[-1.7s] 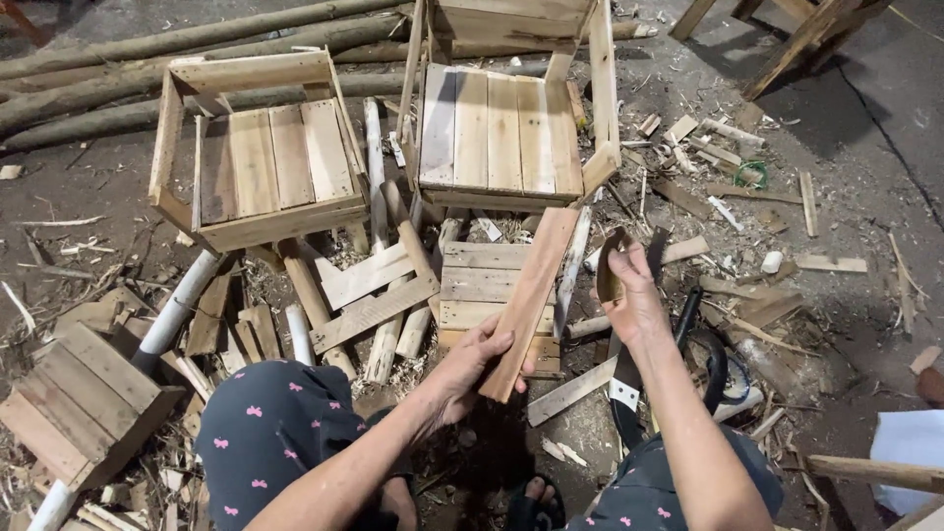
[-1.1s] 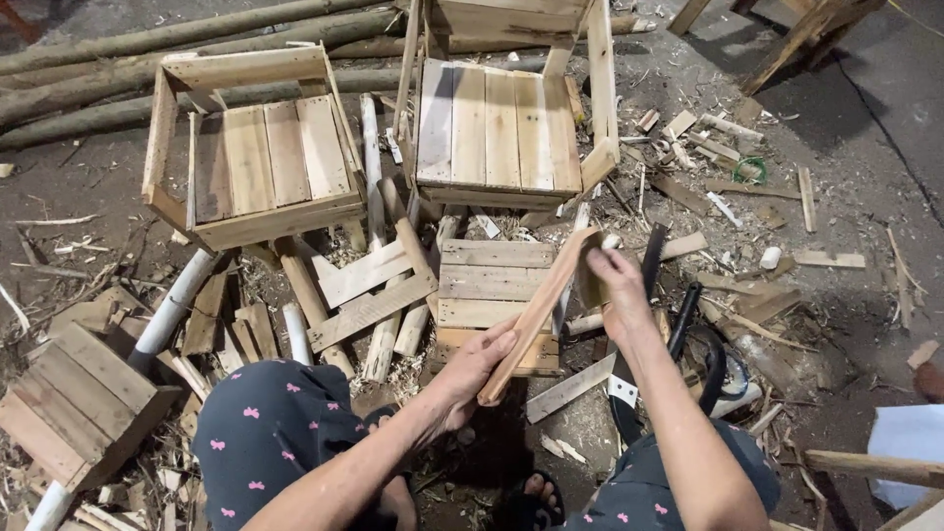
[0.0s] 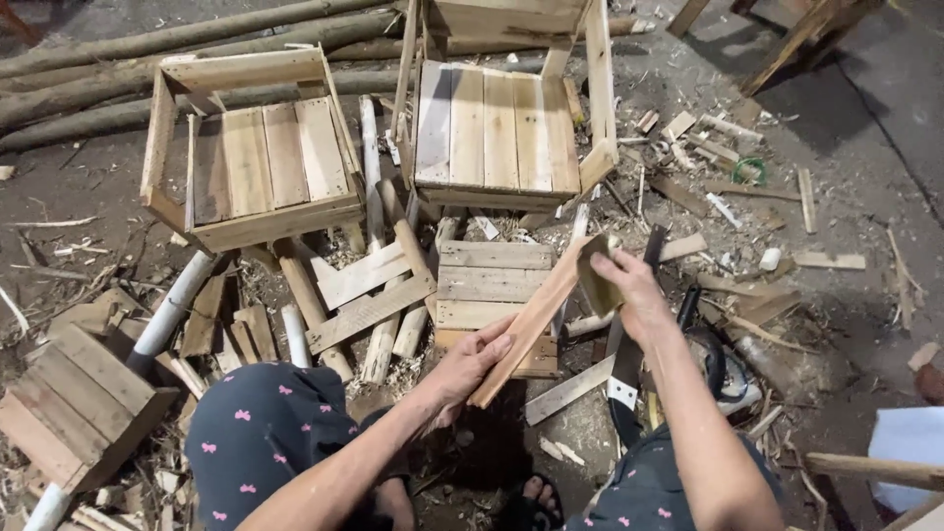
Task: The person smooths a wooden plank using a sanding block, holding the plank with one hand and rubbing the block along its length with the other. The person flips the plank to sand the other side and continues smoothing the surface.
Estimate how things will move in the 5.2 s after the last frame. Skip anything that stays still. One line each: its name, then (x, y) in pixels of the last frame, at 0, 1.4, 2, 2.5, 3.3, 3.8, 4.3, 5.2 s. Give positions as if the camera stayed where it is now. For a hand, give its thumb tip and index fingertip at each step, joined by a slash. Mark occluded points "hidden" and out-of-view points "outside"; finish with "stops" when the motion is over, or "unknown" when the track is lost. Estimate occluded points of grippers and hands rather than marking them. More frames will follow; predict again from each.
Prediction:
thin reddish wooden plank: (534, 320) (540, 319) (534, 323) (528, 308) (528, 317) (518, 305) (511, 297) (511, 297)
sandpaper sanding block: (596, 276) (620, 266) (601, 274) (630, 258) (576, 264) (587, 257) (540, 264) (519, 297)
left hand: (508, 338)/(514, 314) (508, 340)/(512, 310) (500, 341)/(505, 312) (493, 335)/(498, 305) (502, 335)/(512, 319) (496, 325)/(511, 312) (491, 319)/(503, 303) (492, 317)/(498, 301)
right hand: (594, 251)/(605, 247) (615, 247)/(626, 237) (601, 252)/(610, 243) (634, 247)/(640, 246) (560, 263)/(582, 255) (590, 263)/(587, 245) (549, 284)/(532, 255) (550, 298)/(511, 280)

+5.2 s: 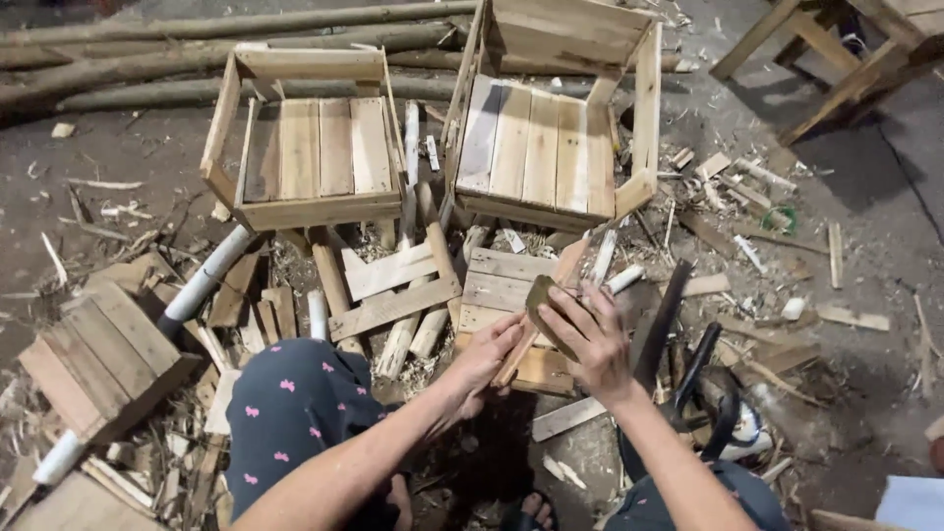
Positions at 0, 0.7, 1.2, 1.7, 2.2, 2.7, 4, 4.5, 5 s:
sandpaper sanding block: (549, 311) (558, 291) (580, 278) (585, 304) (576, 289) (592, 292) (593, 297) (582, 292) (615, 277)
left hand: (522, 327)/(526, 312) (523, 330)/(528, 312) (524, 328)/(530, 311) (517, 323)/(514, 300) (517, 327)/(514, 305) (534, 337)/(537, 314) (516, 330)/(528, 319) (518, 336)/(537, 333) (521, 340)/(533, 329)
right hand: (578, 316)/(543, 293) (567, 306)/(556, 288) (581, 307)/(564, 277) (584, 311)/(580, 286) (571, 301)/(565, 273) (575, 308)/(583, 275) (588, 300)/(591, 266) (575, 313)/(565, 280) (620, 294)/(617, 256)

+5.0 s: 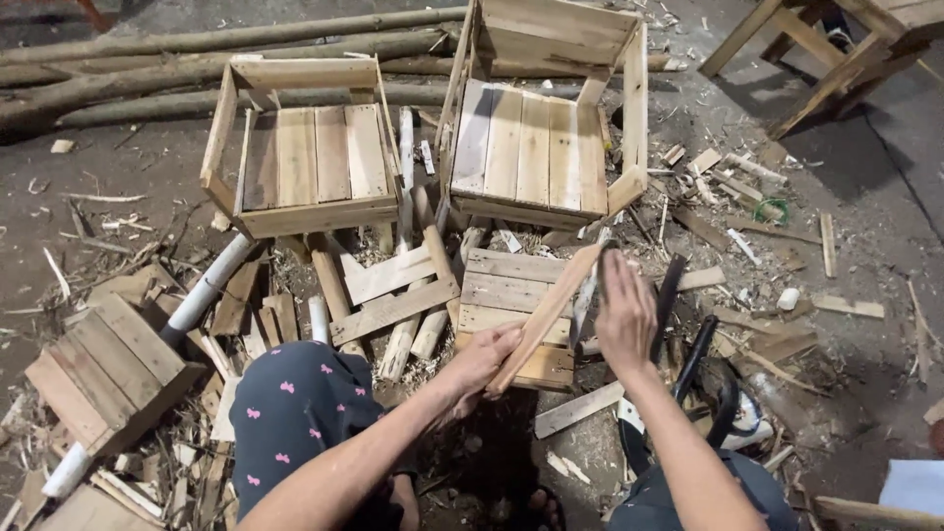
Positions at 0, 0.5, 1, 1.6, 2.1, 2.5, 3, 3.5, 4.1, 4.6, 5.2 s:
thin reddish wooden plank: (544, 317) (530, 311) (545, 321) (541, 317) (530, 288) (538, 308) (532, 304) (535, 312) (555, 325) (524, 306) (550, 321)
sandpaper sanding block: (608, 274) (553, 305) (636, 270) (616, 276) (598, 277) (608, 273) (579, 296) (567, 288) (622, 269) (539, 317) (609, 277)
left hand: (518, 339)/(529, 327) (497, 317)/(505, 306) (506, 322)/(515, 309) (508, 320)/(523, 305) (524, 334)/(519, 323) (533, 369)/(524, 335) (508, 330)/(511, 335) (516, 330)/(518, 328) (530, 344)/(540, 330) (507, 325)/(509, 313) (530, 337)/(533, 313)
right hand: (613, 290)/(609, 254) (564, 318)/(547, 286) (623, 282)/(629, 250) (615, 293)/(613, 253) (599, 301)/(594, 261) (616, 297)/(599, 261) (590, 311)/(575, 276) (582, 313)/(558, 284) (628, 292)/(625, 253) (544, 343)/(524, 322) (611, 296)/(603, 260)

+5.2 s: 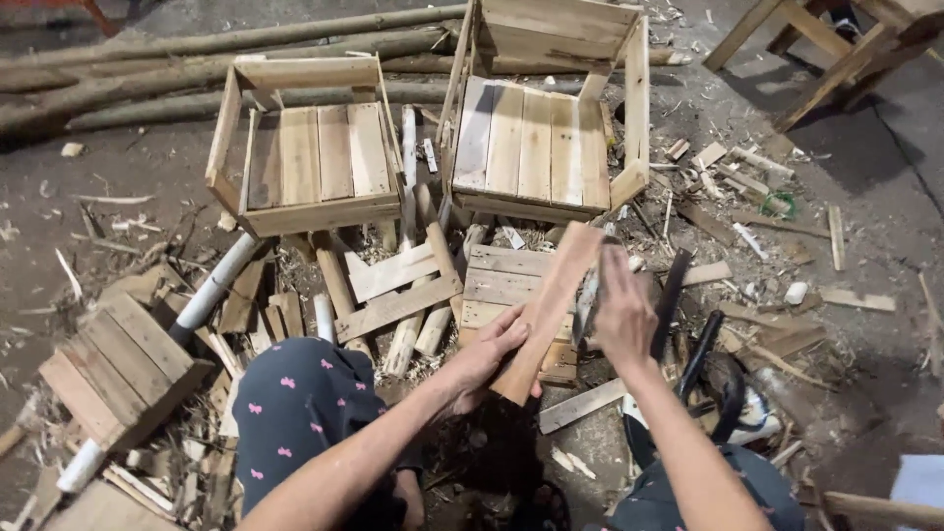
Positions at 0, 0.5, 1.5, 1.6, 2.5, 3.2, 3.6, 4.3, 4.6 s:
sandpaper sanding block: (608, 268) (621, 262) (594, 262) (585, 266) (590, 261) (594, 255) (613, 257) (563, 275) (548, 286)
left hand: (527, 330)/(531, 305) (517, 325)/(528, 303) (524, 356)/(535, 325) (524, 355)/(536, 323) (528, 356)/(540, 325) (528, 355)/(541, 324) stops
right hand: (610, 288)/(601, 252) (618, 290)/(609, 251) (602, 291)/(587, 260) (595, 292)/(581, 261) (608, 287)/(591, 254) (614, 285)/(595, 248) (615, 285)/(600, 251) (590, 294)/(562, 269) (570, 309)/(545, 287)

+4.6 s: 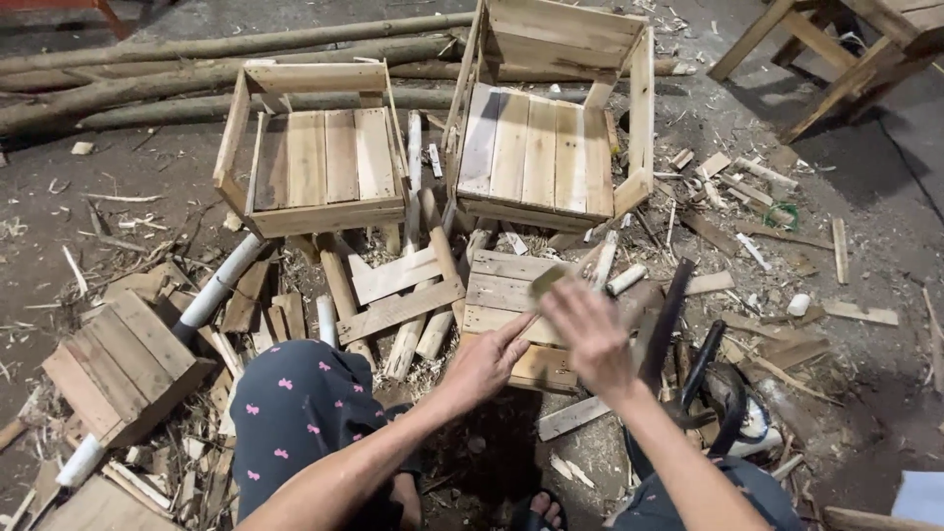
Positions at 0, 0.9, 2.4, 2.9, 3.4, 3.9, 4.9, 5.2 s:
thin reddish wooden plank: (540, 310) (548, 316) (537, 311) (553, 315) (520, 299) stops
sandpaper sanding block: (552, 291) (579, 276) (570, 283) (607, 268) (528, 319) (534, 320) (537, 309) (533, 317)
left hand: (526, 352)/(538, 325) (529, 330)/(537, 343) (517, 332)/(518, 313) (532, 337)/(528, 322) (509, 319)/(506, 307) (516, 321)/(516, 307) (515, 308)/(507, 295) (516, 307)/(507, 294)
right hand: (573, 314)/(549, 291) (601, 302)/(574, 269) (576, 313)/(551, 287) (610, 297)/(593, 261) (560, 341)/(526, 318) (548, 346)/(526, 321) (548, 347)/(523, 320) (543, 352)/(521, 327)

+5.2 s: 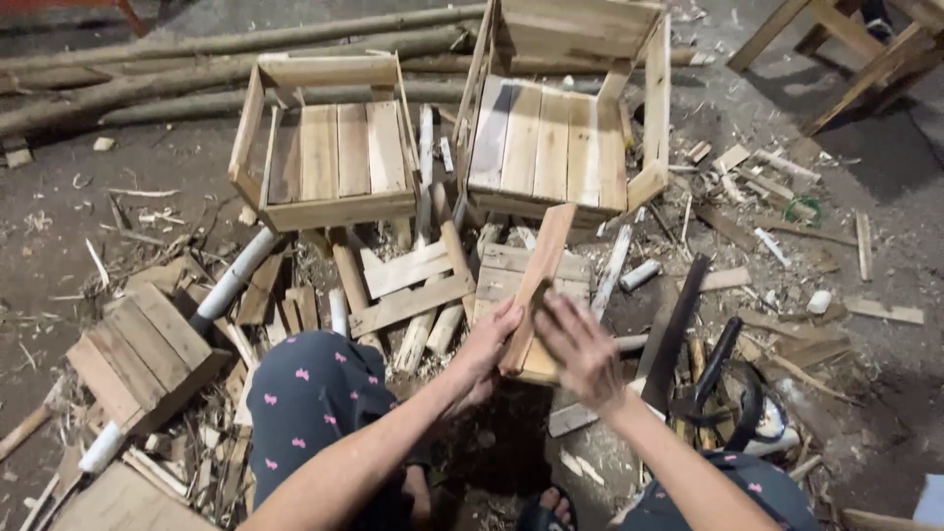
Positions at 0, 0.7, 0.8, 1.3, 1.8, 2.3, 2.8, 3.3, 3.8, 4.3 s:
thin reddish wooden plank: (537, 288) (564, 328) (559, 321) (553, 320) (533, 320) (520, 342) (541, 369) (511, 325) (522, 293) (529, 282)
sandpaper sanding block: (543, 308) (639, 255) (614, 265) (601, 270) (568, 272) (562, 281) (643, 338) (715, 390) hidden hidden
left hand: (526, 297)/(517, 285) (541, 344)/(549, 321) (539, 340)/(546, 317) (533, 342)/(538, 317) (513, 349)/(520, 312) (510, 397)/(518, 336) (510, 401)/(516, 370) (497, 349)/(492, 330) (504, 317)/(501, 294) (527, 318)/(517, 285)
right hand: (552, 344)/(530, 318) (624, 287)/(612, 254) (618, 289)/(608, 256) (616, 293)/(600, 260) (594, 305)/(559, 268) (582, 311)/(548, 280) (646, 343)/(629, 317) (726, 402)/(717, 395) (676, 468)/(661, 436) (591, 378)/(598, 374)

